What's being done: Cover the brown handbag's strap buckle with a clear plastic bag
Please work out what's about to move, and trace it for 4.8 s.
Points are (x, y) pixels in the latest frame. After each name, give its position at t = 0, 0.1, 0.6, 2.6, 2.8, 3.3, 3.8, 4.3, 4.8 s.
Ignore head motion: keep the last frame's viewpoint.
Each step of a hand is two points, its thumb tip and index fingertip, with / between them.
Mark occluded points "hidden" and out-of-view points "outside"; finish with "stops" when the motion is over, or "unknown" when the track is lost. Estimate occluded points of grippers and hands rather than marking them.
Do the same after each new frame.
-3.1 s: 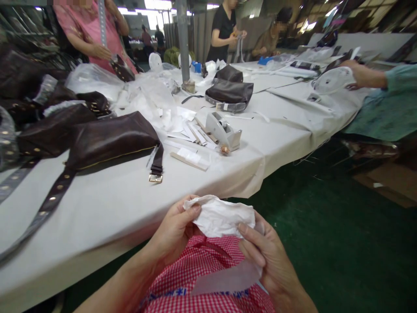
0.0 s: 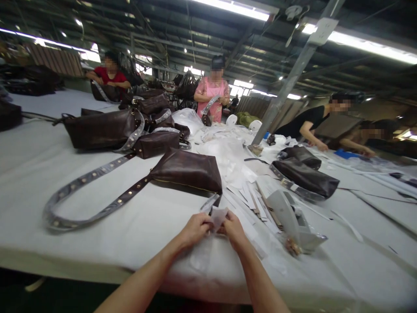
small clear plastic bag: (208, 233) (207, 232) (193, 249) hidden (201, 276) (192, 281) (183, 275) (176, 288) (174, 287)
left hand: (211, 228)/(213, 234) (211, 229)/(213, 234) (194, 252)/(195, 259) (298, 229)/(293, 226) (252, 206)/(244, 218) (206, 234)/(204, 244) (197, 247)/(191, 256) (193, 267)/(184, 266) (193, 267)/(186, 265)
right hand: (216, 216)/(219, 215) (219, 212)/(218, 217) (215, 230)/(214, 228) (224, 229)/(218, 239) (220, 236)/(216, 242) (210, 238)/(209, 245) (215, 247)/(208, 247) (205, 229)/(201, 236) (209, 236)/(205, 236)

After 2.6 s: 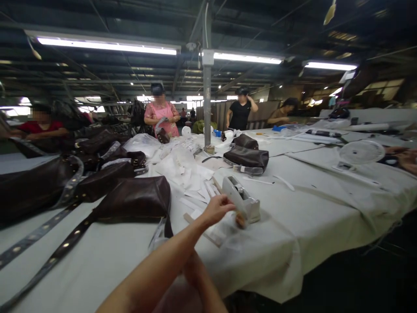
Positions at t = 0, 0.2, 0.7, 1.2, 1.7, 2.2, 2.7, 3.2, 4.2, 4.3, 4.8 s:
brown leather handbag with studded strap: (136, 200) (137, 199) (128, 204) (125, 204) (130, 204) (131, 202) (135, 200) stops
small clear plastic bag: hidden (151, 300) (143, 311) (126, 311) outside outside (136, 307) (145, 308) outside outside (138, 304)
left hand: (235, 207)/(234, 206) (185, 205)/(185, 219) (154, 253)/(156, 263) (140, 272)/(137, 284) (132, 295)/(127, 300) (137, 295)/(132, 298) (141, 302)/(135, 302) (146, 304)/(143, 307) (142, 298)/(139, 310) (142, 295)/(141, 307) (142, 281)/(146, 295)
right hand: (169, 238)/(170, 251) (166, 248)/(170, 255) (157, 255)/(163, 263) (161, 261)/(160, 265) (157, 248)/(156, 257) (159, 253)/(159, 255) (161, 252)/(160, 254) (155, 251)/(158, 260) (148, 267)/(154, 265) stops

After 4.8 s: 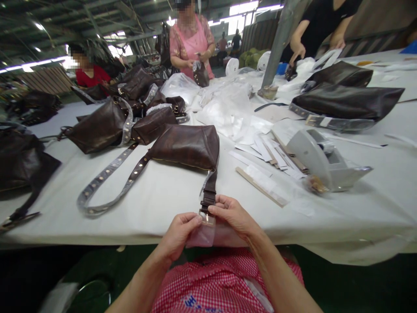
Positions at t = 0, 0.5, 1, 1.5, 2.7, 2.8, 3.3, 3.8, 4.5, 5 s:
left hand: (205, 218)/(206, 226) (203, 217)/(209, 222) (204, 216)/(206, 207) (205, 213)/(201, 199) (207, 210)/(200, 195) (205, 208)/(198, 192) (206, 208)/(203, 200) (205, 205)/(200, 206) (207, 204)/(200, 210) (206, 211)/(208, 220)
right hand: (208, 210)/(210, 207) (210, 209)/(212, 212) (209, 206)/(213, 213) (210, 206)/(214, 212) (213, 193)/(207, 189) (211, 189)/(205, 190) (215, 203)/(208, 200) (212, 207)/(212, 201) (210, 210)/(213, 210) (208, 205)/(211, 209)

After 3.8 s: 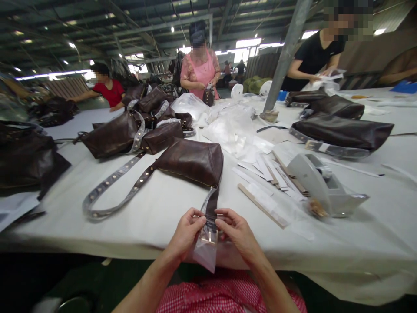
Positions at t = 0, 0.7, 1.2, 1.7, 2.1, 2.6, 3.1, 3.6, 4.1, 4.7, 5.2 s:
small clear plastic bag: (207, 249) (208, 246) (206, 246) (207, 251) (210, 255) (206, 253) (205, 250) (209, 243) (207, 242) (207, 240) (203, 236)
left hand: (208, 218)/(203, 219) (210, 218)/(202, 223) (208, 224)/(210, 234) (210, 223)/(210, 227) (209, 222)/(208, 223) (208, 221)/(205, 222) (208, 220)/(206, 223) (208, 218)/(205, 227) (205, 224)/(204, 222) (200, 218)/(201, 223) (201, 211)/(207, 216)
right hand: (215, 221)/(214, 215) (213, 224)/(214, 225) (211, 219)/(213, 223) (211, 225)/(213, 227) (217, 222)/(216, 227) (220, 227)/(215, 228) (219, 227)/(218, 233) (220, 225)/(219, 230) (217, 223)/(214, 227) (217, 222)/(214, 227) (219, 222)/(218, 227)

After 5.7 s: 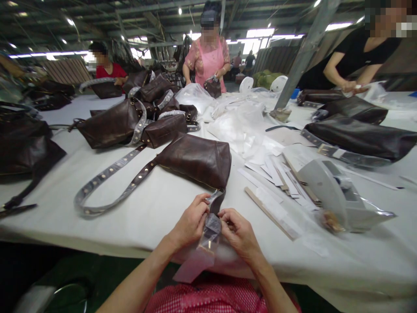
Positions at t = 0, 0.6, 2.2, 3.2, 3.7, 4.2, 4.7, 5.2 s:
brown leather handbag with studded strap: (196, 161) (197, 161) (193, 167) (192, 172) (198, 169) (200, 169) (200, 171) (194, 176)
small clear plastic bag: (204, 248) (214, 243) (190, 279) (191, 261) (216, 243) (229, 222) (228, 228) (227, 245)
left hand: (207, 214)/(212, 219) (210, 208)/(216, 212) (199, 248)/(194, 248) (196, 217)/(191, 233) (225, 199)/(218, 214) (133, 196)/(137, 193) (116, 214)/(121, 207) (123, 218)/(138, 225)
right hand: (222, 223)/(222, 227) (228, 218)/(226, 222) (208, 192)/(204, 202) (197, 208)/(204, 209) (220, 198)/(219, 201) (233, 193)/(235, 197) (229, 203)/(230, 195) (171, 253)/(174, 246)

